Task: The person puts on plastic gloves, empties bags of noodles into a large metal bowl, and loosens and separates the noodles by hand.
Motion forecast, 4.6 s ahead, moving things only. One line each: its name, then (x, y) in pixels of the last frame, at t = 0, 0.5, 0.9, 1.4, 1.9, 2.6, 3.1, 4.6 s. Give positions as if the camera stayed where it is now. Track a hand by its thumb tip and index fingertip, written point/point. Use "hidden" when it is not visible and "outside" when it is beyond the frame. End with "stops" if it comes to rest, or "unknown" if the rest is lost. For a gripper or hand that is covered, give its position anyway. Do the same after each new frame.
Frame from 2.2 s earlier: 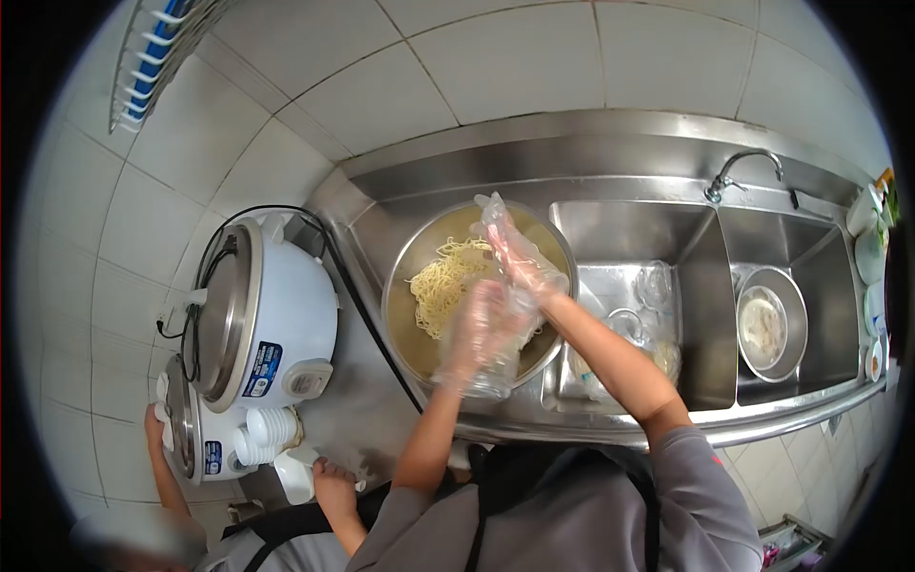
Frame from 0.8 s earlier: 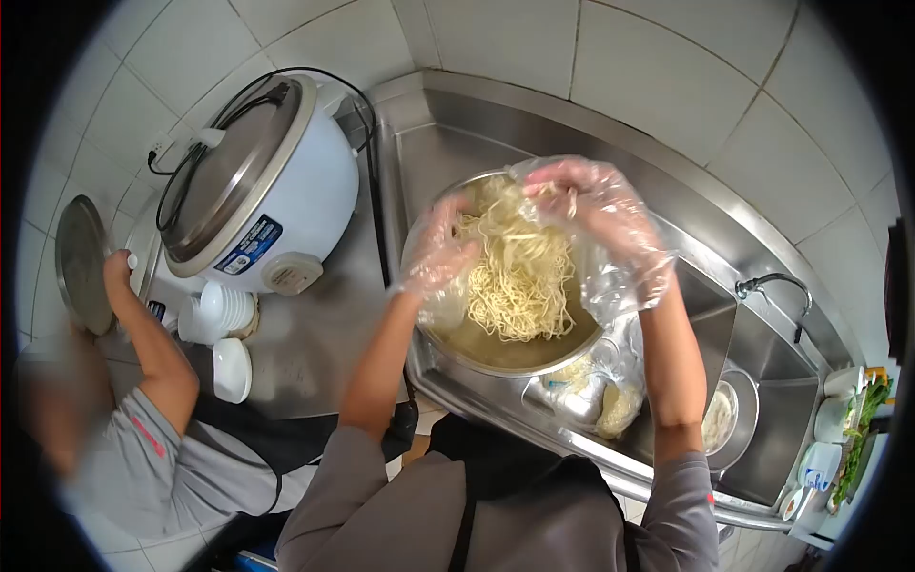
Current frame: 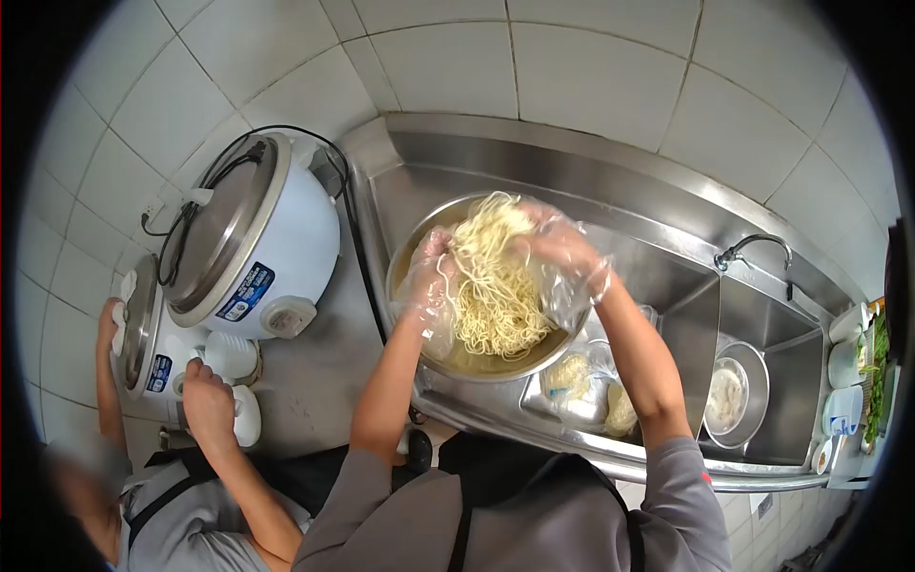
pile of yellow noodles: (495, 283) (487, 293) (488, 264) (482, 278) (496, 283) (483, 292) (470, 289) (496, 203)
left hand: (471, 253)/(465, 232) (453, 249)/(444, 230) (425, 217)/(422, 206) (523, 324)/(516, 280) (470, 246)/(468, 224) (435, 284)/(407, 232) (332, 377)/(326, 372) (401, 146)/(384, 114)
right hand: (512, 249)/(510, 237) (503, 246)/(501, 229) (555, 190)/(552, 186) (501, 296)/(516, 276) (490, 207)/(482, 195) (501, 224)/(511, 220) (512, 255)/(521, 255) (482, 90)/(473, 100)

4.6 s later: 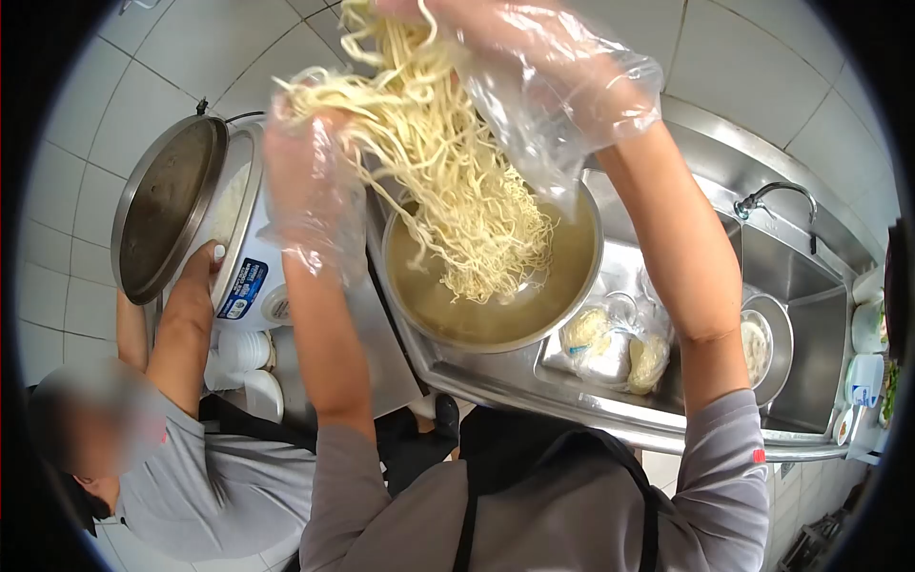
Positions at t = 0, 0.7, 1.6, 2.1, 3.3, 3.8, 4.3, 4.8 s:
pile of yellow noodles: (450, 164) (499, 240) (488, 237) (494, 238) (491, 234) (461, 132) (481, 181) (482, 201)
left hand: (341, 119)/(320, 88) (474, 224)/(464, 194) (411, 114)/(410, 113) (445, 253)/(445, 216) (444, 202)/(440, 181) (338, 83)/(333, 56) (327, 73)/(339, 55) (370, 126)/(378, 117)
right hand: (405, 35)/(415, 50) (504, 200)/(487, 176) (509, 211)/(518, 203) (457, 136)/(468, 129) (504, 200)/(496, 176) outside (400, 35)/(411, 37) (390, 62)/(401, 44)

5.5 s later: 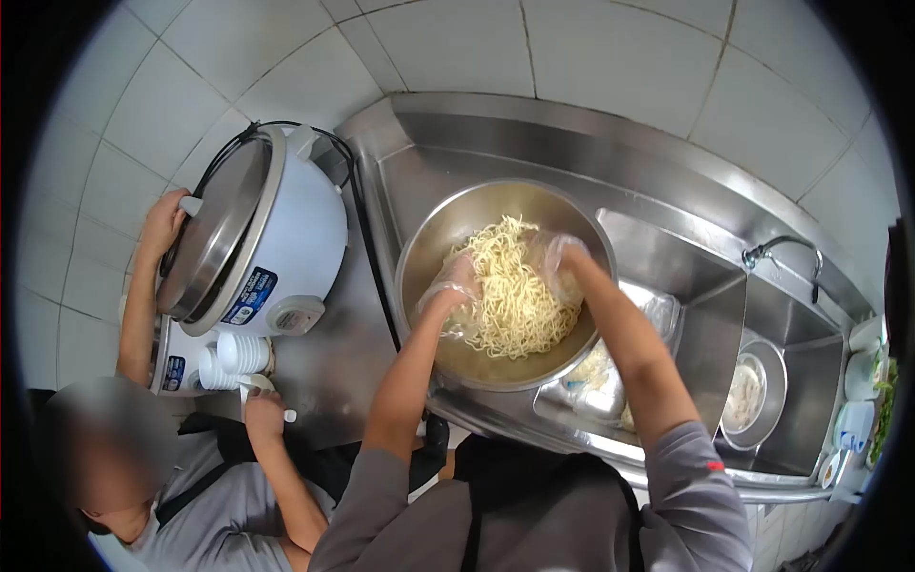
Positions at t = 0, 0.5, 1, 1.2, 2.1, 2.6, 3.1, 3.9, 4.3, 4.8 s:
pile of yellow noodles: (508, 290) (491, 213) (488, 213) (504, 284) (503, 295) (499, 275) (470, 218) (509, 286) (503, 284) (485, 267)
left hand: (479, 275)/(477, 255) (396, 133)/(384, 117) (397, 166)/(397, 139) (431, 238)/(437, 181) (456, 247)/(452, 240) (452, 247)/(453, 222) (375, 155)/(376, 113) (461, 326)/(454, 302) (482, 305)/(482, 308) (426, 204)/(424, 216)
right hand: (535, 255)/(536, 241) (427, 106)/(429, 61) (391, 46)/(434, 7) (456, 183)/(472, 138) (518, 251)/(539, 252) (507, 245)/(502, 211) (460, 102)/(471, 53) (557, 269)/(559, 259) (538, 290)/(543, 288) (505, 195)/(519, 171)

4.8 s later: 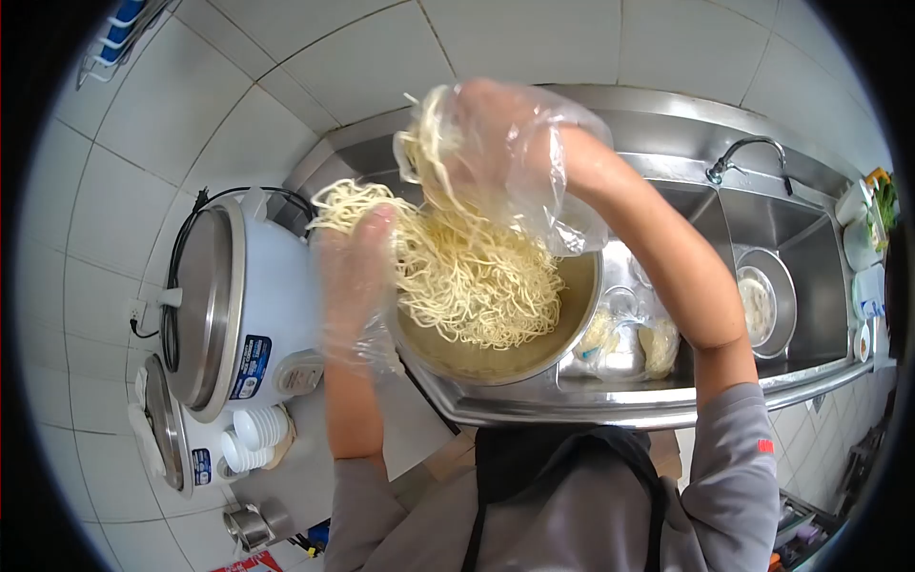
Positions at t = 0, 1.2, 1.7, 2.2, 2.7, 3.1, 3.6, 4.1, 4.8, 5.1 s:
pile of yellow noodles: (465, 265) (502, 271) stops
clear plastic noodle bag: (596, 337) (596, 337) (596, 329) (591, 343) (626, 356) (634, 346) (664, 307) (521, 317) (490, 314) (484, 314)
left hand: (388, 215)/(390, 228) (632, 323)/(616, 314) (630, 351)/(627, 361) (579, 339)/(573, 336) (601, 324)/(612, 337) (608, 319)/(631, 329) (654, 259)/(687, 248) (482, 269)/(493, 246) (480, 296)/(483, 286) (491, 307)/(500, 295)
right hand: (459, 178)/(464, 153) (615, 345)/(615, 331) (592, 318)/(588, 312) (600, 328)/(596, 328) (641, 333)/(635, 346) (665, 314)/(657, 326) (726, 278)/(733, 261) (498, 246)/(495, 231) (515, 284)/(506, 267) (490, 275)/(496, 267)

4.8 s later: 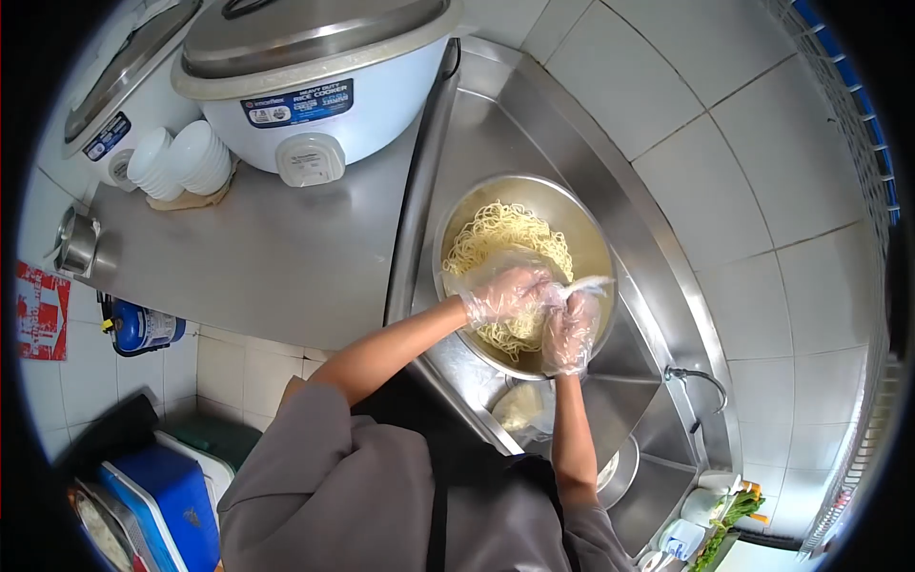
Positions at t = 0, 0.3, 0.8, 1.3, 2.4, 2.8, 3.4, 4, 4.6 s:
clear plastic noodle bag: (522, 303) (522, 297) (540, 301) (606, 299) (581, 280) (592, 278) (583, 277) (621, 256) (608, 259)
left hand: (547, 289)/(547, 284) (547, 304)/(552, 302) (547, 289)/(549, 281) (554, 328)/(555, 307) (546, 253)/(572, 231) (556, 254)/(556, 245) (546, 254)/(535, 245) (568, 207)/(560, 205) (556, 226)/(538, 212)
right hand: (559, 305)/(565, 289) (559, 284)/(558, 281) (558, 315)/(544, 296) (628, 335)/(615, 317) (569, 288)/(576, 276) (546, 320)/(586, 292) (548, 310)/(569, 300) (605, 257)/(618, 243) (610, 216)/(597, 221)

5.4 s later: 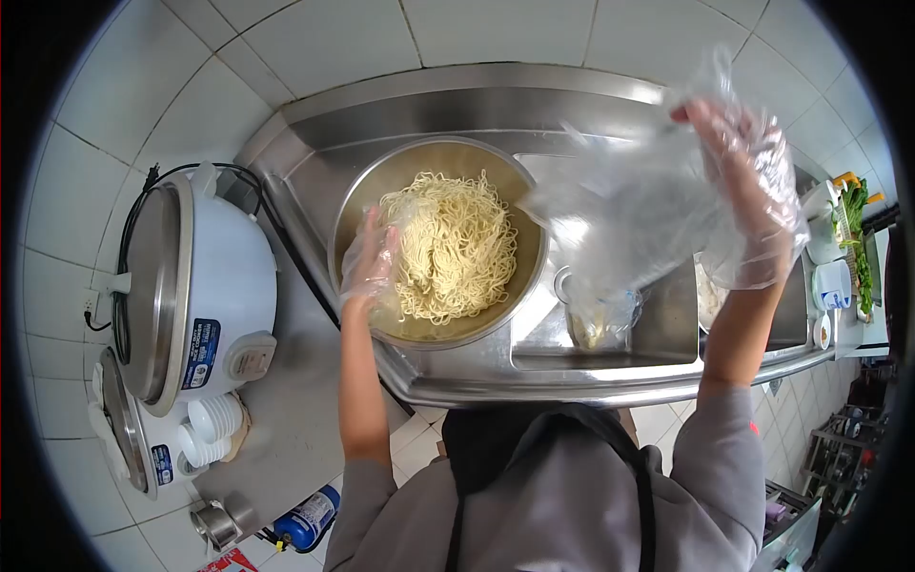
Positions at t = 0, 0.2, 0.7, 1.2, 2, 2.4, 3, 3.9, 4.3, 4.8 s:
pile of yellow noodles: (455, 247) (455, 247) (431, 245) (404, 222) (401, 210) (433, 232) (351, 206) (423, 230) (439, 259) (437, 260)
clear plastic noodle bag: (629, 207) (645, 247) (614, 255) stops
left hand: (393, 230)/(373, 210) (394, 231)/(370, 211) (406, 225)/(387, 213) (318, 219)/(311, 196) (337, 208)/(325, 184) (430, 275)/(432, 238) (236, 137)/(236, 118) (355, 240)/(358, 208) (413, 232)/(396, 203) (383, 203)/(320, 167)
right hand: (683, 104)/(671, 110) (662, 155)/(665, 160) (449, 246)/(447, 215) (464, 169)/(452, 143) (399, 123)/(397, 110) (455, 246)/(451, 215) (338, 73)/(349, 53) (392, 137)/(385, 115) (426, 217)/(423, 195) (413, 244)/(401, 221)

